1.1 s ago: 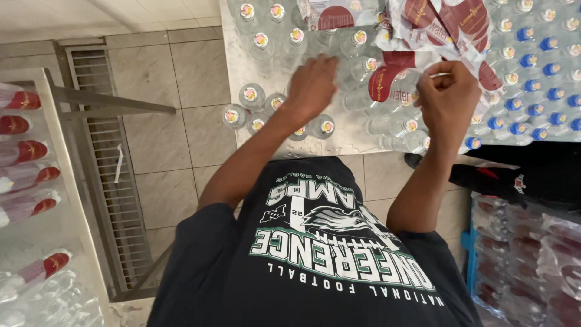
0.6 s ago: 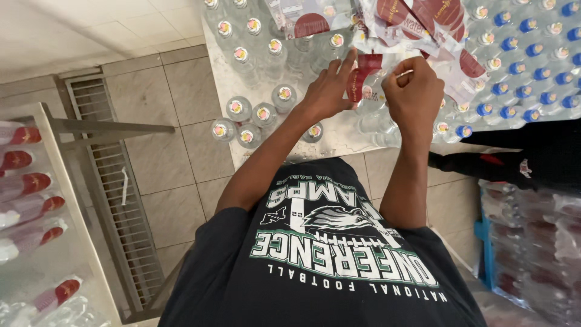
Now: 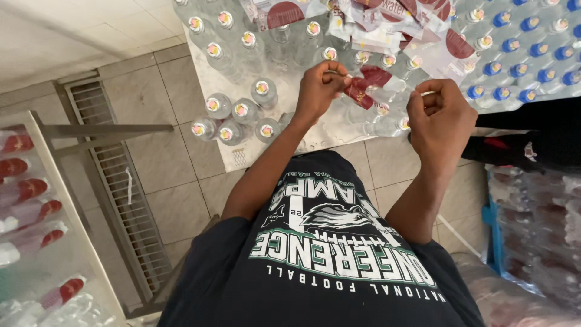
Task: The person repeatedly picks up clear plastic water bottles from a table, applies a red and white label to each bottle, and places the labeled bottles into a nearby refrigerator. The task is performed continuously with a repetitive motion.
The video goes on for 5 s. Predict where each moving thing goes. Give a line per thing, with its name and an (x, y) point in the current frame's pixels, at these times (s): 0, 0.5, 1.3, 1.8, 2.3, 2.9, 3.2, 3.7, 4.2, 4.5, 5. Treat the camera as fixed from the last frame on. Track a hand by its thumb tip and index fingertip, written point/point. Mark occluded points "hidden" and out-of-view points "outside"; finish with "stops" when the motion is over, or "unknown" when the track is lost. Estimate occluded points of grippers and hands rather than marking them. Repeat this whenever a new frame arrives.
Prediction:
red and white label sleeve: (372, 88) (369, 82) (368, 81) (388, 72) (364, 76) (351, 85) (349, 94) (347, 100) (343, 97) (339, 98) (335, 99)
clear water bottle with white cap: (335, 72) (335, 72) (335, 72) (335, 72) (335, 72) (341, 84) (339, 94) (337, 99) (332, 95) (330, 96) (328, 93)
left hand: (352, 77)/(345, 76) (346, 82)/(336, 78) (342, 82)/(331, 75) (346, 75)/(332, 69) (334, 87)/(329, 79) (365, 93)/(339, 75) (362, 98)/(338, 84) (363, 103)/(338, 87) (360, 104)/(330, 80) (349, 106)/(327, 86) (342, 109)/(322, 90)
right hand: (419, 94)/(418, 93) (410, 74)/(408, 71) (405, 74)/(405, 73) (440, 72)/(441, 62) (402, 74)/(398, 65) (407, 80)/(410, 68) (385, 137)/(384, 118) (339, 122)/(351, 98) (347, 125)/(352, 99) (347, 127)/(350, 101) (344, 124)/(353, 95)

